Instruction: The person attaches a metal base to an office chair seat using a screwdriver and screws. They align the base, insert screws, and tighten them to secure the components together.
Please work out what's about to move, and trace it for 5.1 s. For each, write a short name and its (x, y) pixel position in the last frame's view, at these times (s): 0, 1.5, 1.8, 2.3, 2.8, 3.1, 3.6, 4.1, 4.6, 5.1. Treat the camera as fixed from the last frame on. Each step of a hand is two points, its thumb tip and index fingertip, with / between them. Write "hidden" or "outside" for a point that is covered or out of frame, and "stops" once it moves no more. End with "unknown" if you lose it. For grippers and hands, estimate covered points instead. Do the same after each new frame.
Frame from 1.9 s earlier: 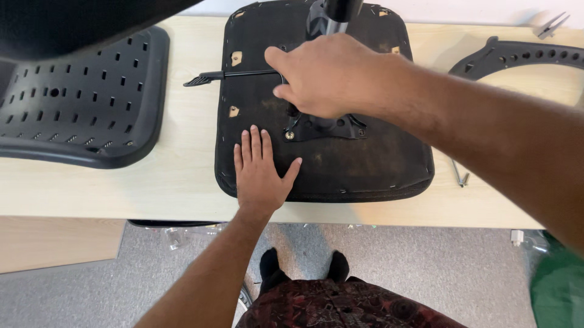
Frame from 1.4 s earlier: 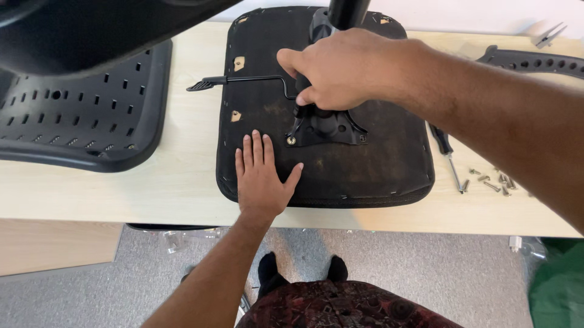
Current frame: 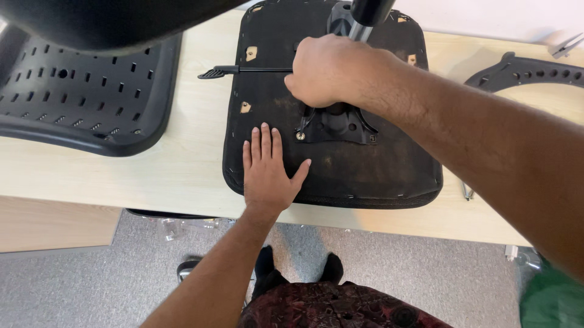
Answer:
black-handled screwdriver: (306, 109) (555, 198) (531, 177) (525, 172) (541, 164) (540, 154) (453, 129) (420, 127) (414, 126) (412, 122)
brass-coloured screw: (300, 136) (314, 135) stops
brass-coloured screw: hidden hidden hidden hidden hidden (511, 162) (429, 142) (392, 144) (388, 141) (387, 136)
left hand: (308, 162)/(272, 130) (482, 198)/(493, 179) (481, 200)/(488, 184) (487, 199)/(490, 187) (488, 188)/(490, 166) (449, 179)/(448, 134) (429, 151)/(422, 136) (388, 145)/(386, 141) (382, 146)/(381, 135) (376, 145)/(376, 131)
right hand: (299, 78)/(325, 76) (531, 199)/(533, 206) (510, 189)/(517, 187) (509, 182)/(515, 182) (521, 174)/(526, 176) (517, 158)/(518, 160) (434, 140)/(433, 139) (396, 145)/(397, 141) (395, 137)/(394, 142) (393, 132)/(393, 137)

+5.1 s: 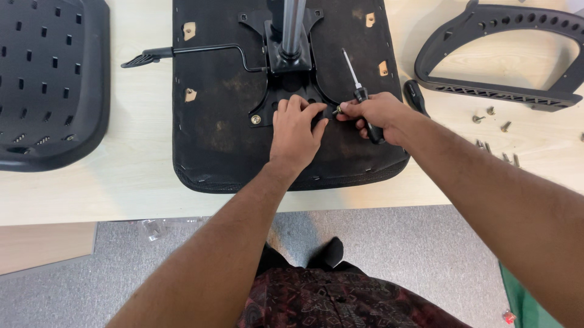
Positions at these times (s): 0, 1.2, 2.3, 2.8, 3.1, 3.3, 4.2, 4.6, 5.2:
black padded chair seat: (287, 82) (287, 82) (287, 82) (287, 82) (287, 82) (287, 82) (287, 82) (287, 82) (273, 78)
black-handled screwdriver: (360, 93) (385, 84) (431, 115) (468, 133) (454, 129) (447, 128) (352, 101) (412, 104) (447, 119)
brass-coloured screw: (338, 110) (332, 111) (357, 120) (388, 131) (386, 136) hidden hidden hidden (351, 143)
brass-coloured screw: (417, 149) (417, 149) (417, 149) (417, 149) (417, 149) (417, 149) (327, 115) (384, 112) (424, 154)
left hand: (325, 122)/(324, 107) (329, 119)/(327, 108) (356, 120)/(353, 116) (389, 135)/(391, 132) (388, 140)/(390, 137) (382, 141)/(385, 138) (311, 132)/(311, 133) (329, 140)/(329, 142) (374, 169)/(353, 147)
right hand: (342, 106)/(344, 111) (403, 91)/(404, 76) (406, 117)/(411, 124) (441, 143)/(448, 142) (430, 142)/(438, 144) (431, 140)/(435, 141) (333, 114)/(331, 115) (391, 109)/(391, 115) (424, 127)/(429, 125)

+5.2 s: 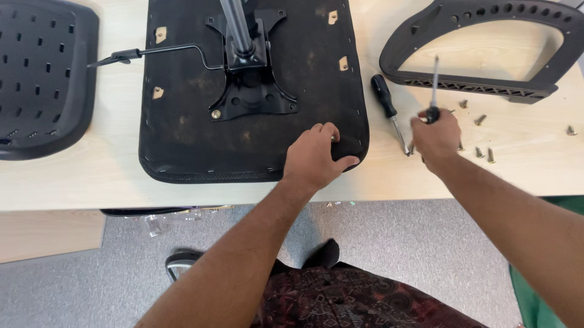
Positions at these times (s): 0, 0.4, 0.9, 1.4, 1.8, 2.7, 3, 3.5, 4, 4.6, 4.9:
black padded chair seat: (253, 77) (247, 77) (230, 85) (215, 94) (238, 90) (227, 80) (233, 80) (240, 85) (230, 72) (224, 92) (222, 102)
black-handled screwdriver: (433, 111) (371, 113) (345, 130) (339, 90) (348, 108) (374, 38) (381, 39) (374, 114) (371, 106) (360, 131) (363, 139)
brass-coloured screw: (333, 138) (313, 145) (286, 154) (279, 167) (274, 177) (264, 179) (261, 179) (187, 174) (205, 150) (196, 157) (182, 160)
left hand: (357, 163)/(335, 142) (347, 171)/(329, 143) (302, 190)/(286, 160) (319, 194)/(278, 163) (300, 207)/(273, 186) (278, 205)/(253, 185) (278, 200)/(259, 188) (204, 199)/(186, 181) (237, 169)/(210, 159) (229, 185)/(198, 168) (222, 188)/(189, 172)
right hand: (410, 120)/(416, 118) (341, 123)/(364, 137) (315, 137)/(334, 149) (311, 95)/(327, 105) (316, 113)/(329, 120) (343, 54)/(362, 56) (352, 60)/(373, 65) (343, 125)/(371, 130) (341, 106)/(361, 123) (330, 141)/(350, 153) (330, 143)/(344, 151)

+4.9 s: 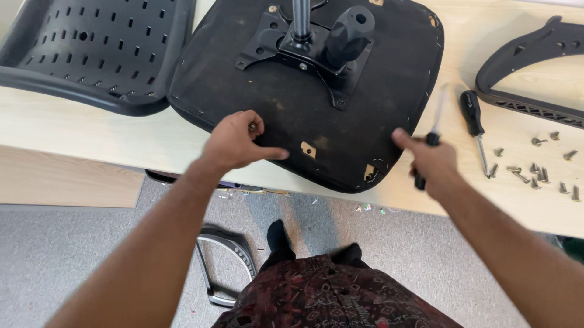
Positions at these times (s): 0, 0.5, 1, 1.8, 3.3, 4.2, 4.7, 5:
black padded chair seat: (310, 75) (310, 72) (301, 76) (308, 75) (313, 73) (282, 62) stops
metal chair base with mounting plate and column: (303, 44) (303, 44) (303, 44) (303, 44) (303, 44) (303, 44) (285, 14) outside
black-handled screwdriver: (432, 138) (453, 78) (440, 109) (460, 31) (433, 158) (362, 39) outside outside
brass-coloured screw: (253, 127) (285, 131) (265, 140) (240, 149) (213, 58) hidden hidden hidden
left hand: (285, 161)/(255, 140) (327, 147)/(294, 136) (299, 161)/(270, 148) (292, 148)/(233, 142) (251, 83)/(213, 51) (275, 107)/(280, 103) (286, 102)/(287, 97) (290, 101)/(293, 96)
right hand: (395, 137)/(407, 148) (418, 76)/(438, 93) (407, 113)/(420, 128) (423, 53)/(451, 57) (390, 161)/(412, 180) outside/(330, 21) outside outside

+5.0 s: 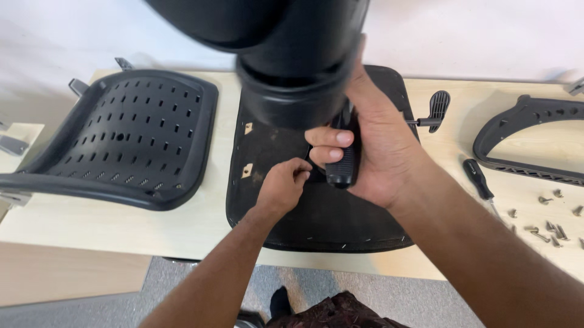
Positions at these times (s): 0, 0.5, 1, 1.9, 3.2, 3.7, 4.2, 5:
metal chair base with mounting plate and column: (324, 118) (340, 129) (328, 135) stops
black-handled screwdriver: (345, 123) (357, 129) (373, 181) (377, 193) (332, 132) (323, 120) (319, 120) (303, 123)
left hand: (307, 172)/(309, 168) (305, 174)/(304, 168) (307, 169)/(308, 167) (298, 167)/(299, 167) (301, 162)/(306, 145) (303, 150)/(310, 145) (309, 154)/(310, 140) (311, 143)/(293, 135)
right hand: (350, 51)/(327, 98) (339, 107)/(328, 130) (370, 212)/(367, 186) (356, 203)/(363, 207) (330, 140)/(338, 119) (318, 124)/(329, 103) (315, 126)/(324, 100) (292, 121)/(305, 96)

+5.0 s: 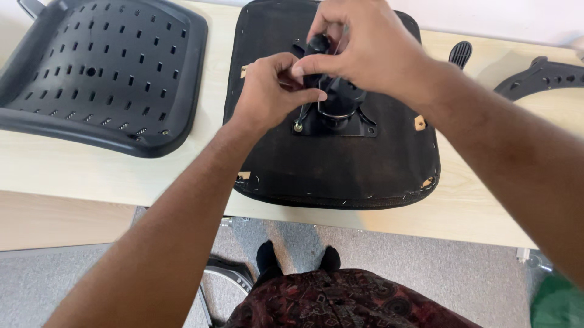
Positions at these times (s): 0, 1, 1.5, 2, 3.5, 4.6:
black-handled screwdriver: (312, 73) (309, 77) (306, 74) (306, 76) (301, 76) (313, 80)
left hand: (319, 97)/(298, 88) (317, 96)/(304, 78) (311, 90)/(304, 58) (310, 95)/(308, 61) stops
right hand: (303, 67)/(318, 39) (316, 70)/(347, 48) (314, 67)/(332, 39) (303, 75)/(323, 42) (306, 63)/(303, 39) (311, 67)/(340, 43)

